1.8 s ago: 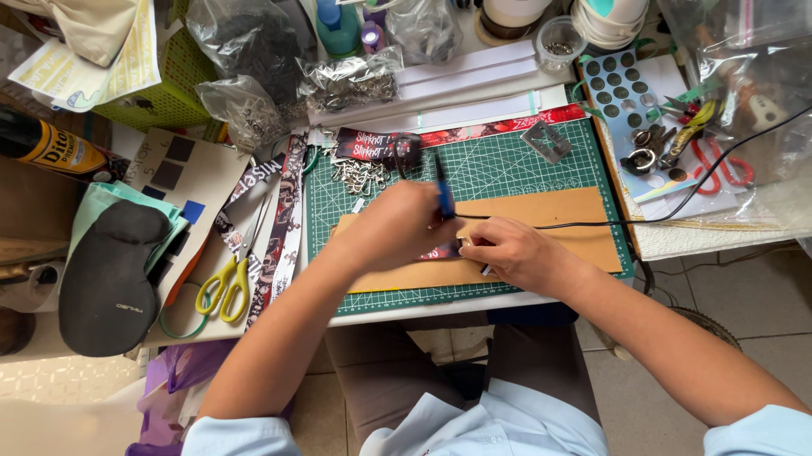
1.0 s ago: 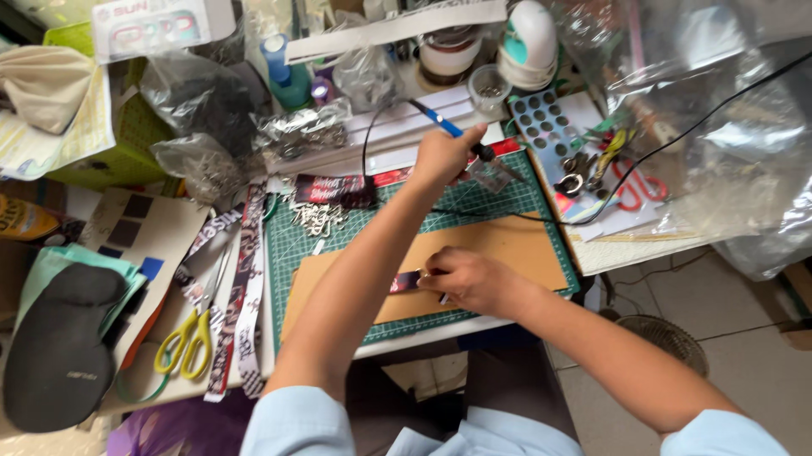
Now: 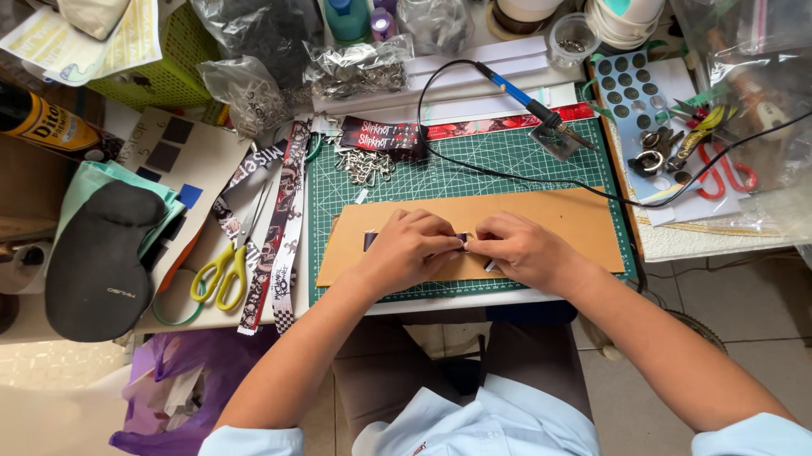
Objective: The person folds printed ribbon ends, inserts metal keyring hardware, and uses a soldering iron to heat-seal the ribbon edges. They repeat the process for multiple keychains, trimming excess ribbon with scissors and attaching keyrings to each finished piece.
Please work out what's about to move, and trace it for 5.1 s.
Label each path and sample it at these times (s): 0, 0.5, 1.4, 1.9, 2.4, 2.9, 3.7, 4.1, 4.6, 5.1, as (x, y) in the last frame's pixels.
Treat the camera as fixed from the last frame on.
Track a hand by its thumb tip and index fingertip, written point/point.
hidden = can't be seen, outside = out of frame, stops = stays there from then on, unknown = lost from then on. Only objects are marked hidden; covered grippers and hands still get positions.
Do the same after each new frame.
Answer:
Slipknot ribbon keychain with metal clasp: (450, 242) (445, 242) (465, 255) (479, 273) (498, 310) (506, 291) (510, 266) (514, 265) (532, 265) (550, 265)
left hand: (455, 257)/(459, 248) (457, 258)/(457, 229) (460, 262)/(463, 207) (462, 280)/(455, 269) (496, 294)/(514, 263) (503, 274)/(522, 241) (511, 238)/(501, 224) (528, 235)/(517, 214) (506, 130)/(503, 137) (518, 82)/(513, 92)
right hand: (493, 263)/(469, 248) (479, 244)/(466, 228) (483, 252)/(474, 236) (509, 278)/(509, 273) (527, 300)/(514, 319) (532, 273)/(539, 266) (538, 248)/(528, 242) (547, 246)/(536, 239) (564, 242)/(555, 235) (594, 243)/(589, 236)

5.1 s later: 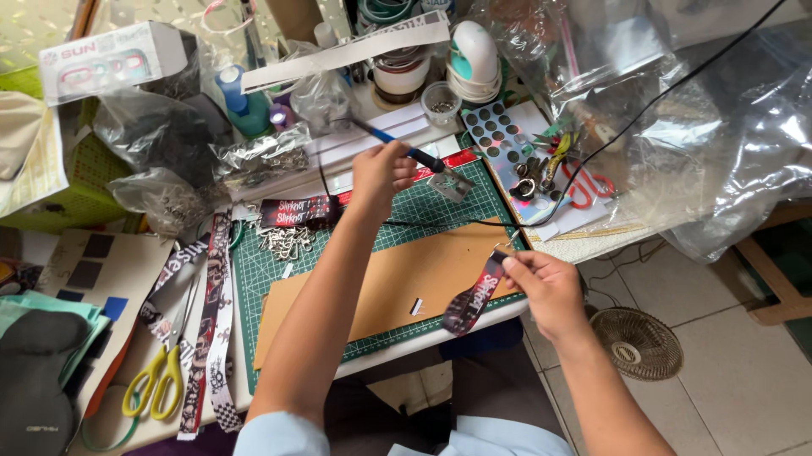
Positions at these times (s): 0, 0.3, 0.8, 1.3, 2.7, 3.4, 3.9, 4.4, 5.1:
blue soldering iron: (416, 155) (389, 199) (418, 294) (403, 243) (390, 234) (373, 237) (413, 281) (414, 301) (415, 299)
Slipknot ribbon keychain with metal clasp: (478, 293) (490, 287) (502, 280) (450, 293) (446, 273) (488, 259) (517, 263) (510, 266) (508, 264)
left hand: (406, 141)/(406, 149) (370, 213)/(388, 191) (437, 297)/(437, 276) (451, 267)/(419, 253) (441, 246)/(412, 240) (398, 248)/(411, 233) (440, 279)/(438, 258) (448, 292)/(440, 279) (448, 292)/(438, 280)
right hand: (509, 264)/(505, 259) (519, 262)/(515, 259) (532, 261)/(527, 259) (475, 277)/(470, 269) (474, 252)/(467, 245) (509, 236)/(508, 228) (545, 237)/(545, 233) (536, 243)/(537, 239) (532, 244)/(533, 240)

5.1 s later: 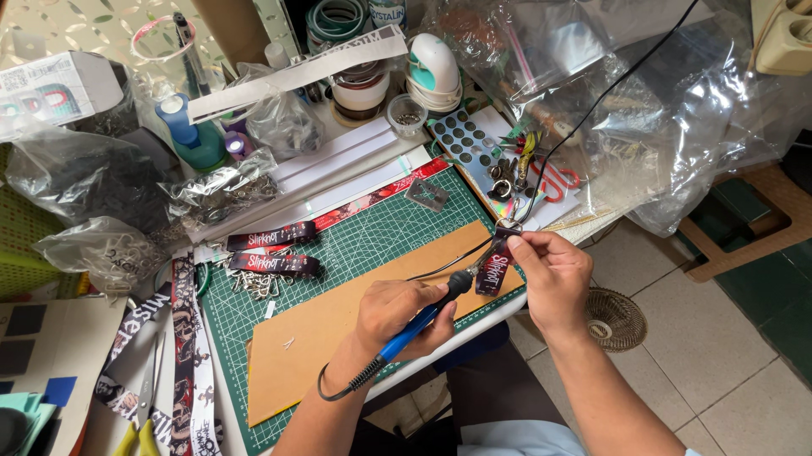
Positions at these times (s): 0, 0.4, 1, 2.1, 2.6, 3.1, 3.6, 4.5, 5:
blue soldering iron: (428, 314) (426, 312) (419, 311) (391, 258) (382, 249) (387, 245) (389, 243) (425, 304) (428, 308)
Slipknot ribbon keychain with metal clasp: (495, 265) (493, 264) (492, 263) (454, 269) (441, 259) (443, 268) (438, 275) (490, 247) (486, 250)
left hand: (450, 302)/(441, 291) (449, 301)/(440, 290) (441, 302)/(427, 294) (438, 260)/(413, 266) (431, 256)/(398, 253) (434, 255)/(406, 247) (435, 254)/(410, 245) (448, 292)/(442, 275) (451, 293)/(444, 277)
right hand: (515, 242)/(515, 238) (514, 242)/(513, 236) (511, 241)/(515, 234) (463, 251)/(465, 240) (460, 255)/(460, 238) (461, 257)/(458, 253) (461, 259)/(457, 253) (512, 231)/(511, 225) (504, 236)/(505, 232)

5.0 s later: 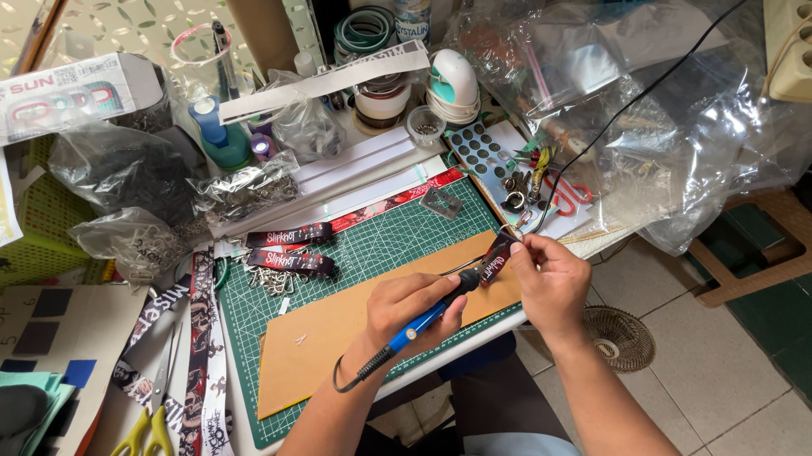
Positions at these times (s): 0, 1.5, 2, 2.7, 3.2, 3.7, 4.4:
blue soldering iron: (438, 309) (391, 267) (405, 276) (397, 252) (407, 258) (397, 266) (422, 297)
Slipknot ribbon keychain with metal clasp: (496, 258) (457, 285) (449, 265) (463, 280) (457, 289) (480, 272) (496, 252)
left hand: (461, 296)/(454, 279) (430, 247)/(406, 248) (457, 277)/(424, 278) (439, 260)/(417, 252) (455, 275)/(426, 258) (416, 269)/(417, 230) (443, 292)/(434, 276)
right hand: (514, 246)/(515, 242) (481, 260)/(475, 257) (461, 266)/(467, 255) (477, 268)/(469, 259) (477, 276)/(473, 272) (505, 255)/(501, 253) (525, 242)/(523, 235)

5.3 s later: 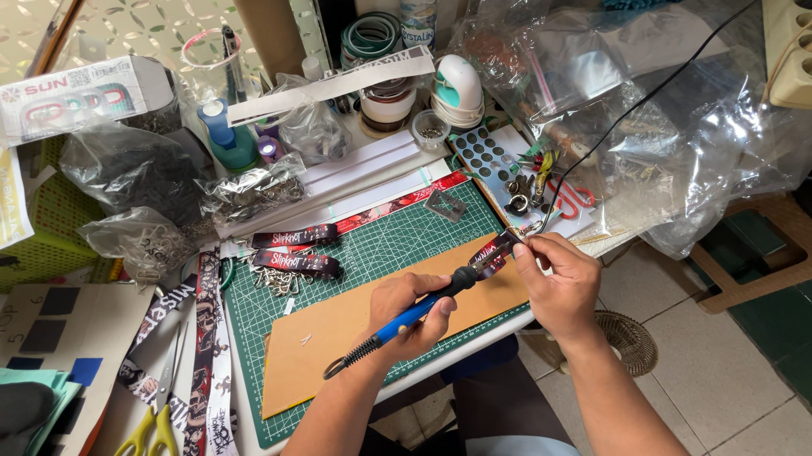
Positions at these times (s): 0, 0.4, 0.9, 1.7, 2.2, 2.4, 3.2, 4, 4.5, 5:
blue soldering iron: (431, 299) (421, 297) (426, 265) (396, 174) (405, 188) stops
Slipknot ribbon keychain with metal clasp: (495, 253) (493, 257) (449, 306) (452, 338) (478, 317) (479, 303) (405, 300) (398, 337) (416, 328) (361, 296)
left hand: (447, 298)/(441, 284) (436, 295)/(437, 279) (459, 279)/(440, 260) (398, 159)/(401, 168) (418, 180)/(407, 207) (470, 291)/(474, 286) (417, 332)/(392, 308) (363, 318)/(379, 304) (338, 314)/(337, 293) (357, 289)/(360, 280)
right hand: (516, 245)/(520, 239) (519, 244)/(519, 239) (474, 282)/(473, 276) (474, 315)/(466, 314) (499, 303)/(491, 298) (495, 296)/(488, 295) (417, 297)/(413, 292) (428, 283)/(418, 268) (405, 304)/(390, 280) (405, 284)/(414, 270)

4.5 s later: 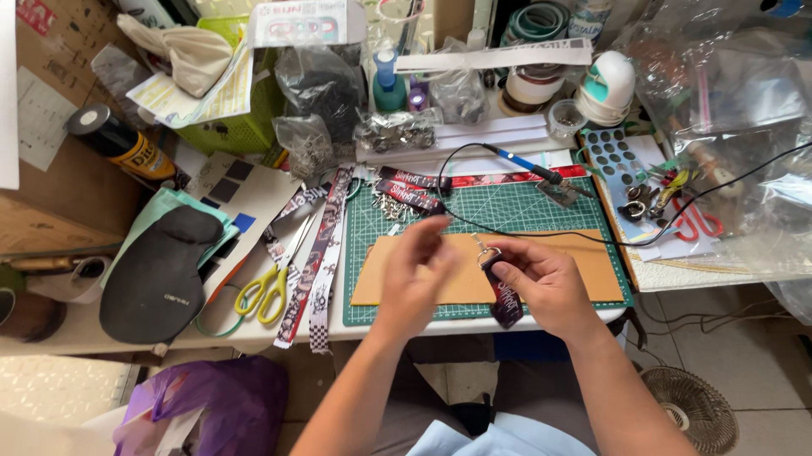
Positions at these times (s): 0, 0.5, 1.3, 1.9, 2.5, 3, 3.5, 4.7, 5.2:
Slipknot ribbon keychain with metal clasp: (504, 290) (466, 244) (422, 168) (413, 180) (406, 181) (402, 165) (410, 176) stops
dark ribbon strip with white lettering: (299, 203) (299, 203) (299, 203) (299, 203) (299, 203) hidden hidden (280, 228) (448, 275)
left hand: (444, 250)/(446, 235) (464, 237)/(467, 232) (394, 143)/(394, 136) (376, 170)/(386, 161) (377, 198)/(384, 173) (387, 171)/(393, 146) (360, 168)/(379, 156) (276, 248)/(272, 244) (443, 301)/(446, 283)
right hand: (499, 267)/(492, 243) (507, 247)/(519, 239) (456, 182)/(450, 172) (439, 212)/(456, 189) (408, 216)/(417, 197) (426, 178)/(418, 152) (436, 198)/(434, 156) (468, 255)/(467, 244) (481, 254)/(445, 249)

